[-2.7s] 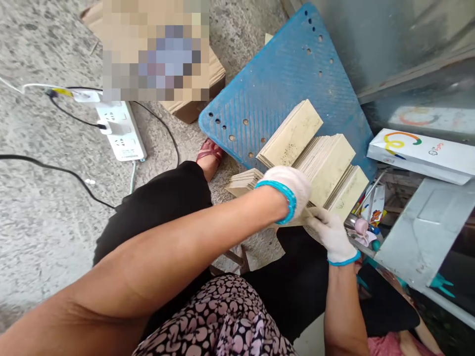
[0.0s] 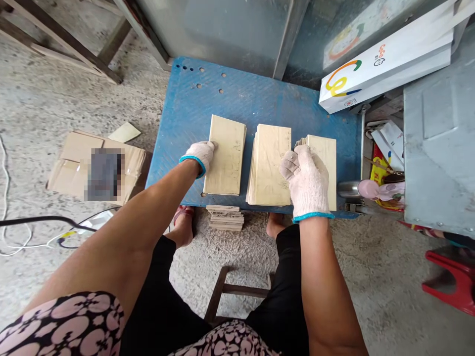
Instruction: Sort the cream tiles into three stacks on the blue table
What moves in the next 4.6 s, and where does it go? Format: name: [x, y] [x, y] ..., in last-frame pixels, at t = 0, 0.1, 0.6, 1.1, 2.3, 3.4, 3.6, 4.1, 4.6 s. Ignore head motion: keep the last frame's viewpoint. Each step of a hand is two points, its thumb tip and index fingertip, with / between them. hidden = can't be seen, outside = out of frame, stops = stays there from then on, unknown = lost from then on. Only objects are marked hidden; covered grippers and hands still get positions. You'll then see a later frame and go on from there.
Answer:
right hand: [304, 144]/[297, 152] [301, 144]/[295, 151] [296, 145]/[292, 153] [291, 145]/[288, 159] [284, 145]/[287, 155] [306, 138]/[298, 157] [305, 138]/[301, 163] [303, 142]/[302, 159] [301, 147]/[305, 163]

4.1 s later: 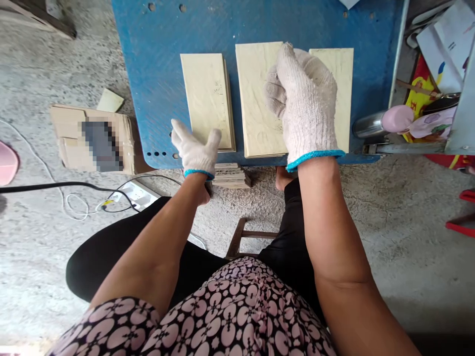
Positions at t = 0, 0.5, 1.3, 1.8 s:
left hand: [217, 138]/[174, 121] [211, 185]/[215, 186] [218, 180]/[215, 178] [218, 181]/[217, 180]
right hand: [281, 35]/[284, 72] [280, 48]/[288, 77] [277, 53]/[281, 74] [279, 45]/[284, 76]

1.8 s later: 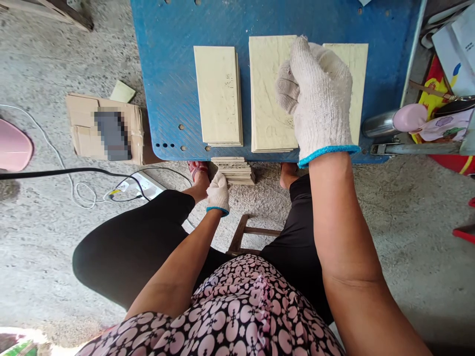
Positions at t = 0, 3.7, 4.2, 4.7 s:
cream rectangular tile: hidden [243, 196] [223, 174] [204, 104]
left hand: [223, 175]/[222, 174] [232, 180]/[231, 175] [210, 165]/[203, 174] [183, 76]/[188, 81]
right hand: [297, 30]/[300, 63] [284, 44]/[292, 75] [283, 46]/[286, 69] [282, 45]/[286, 68]

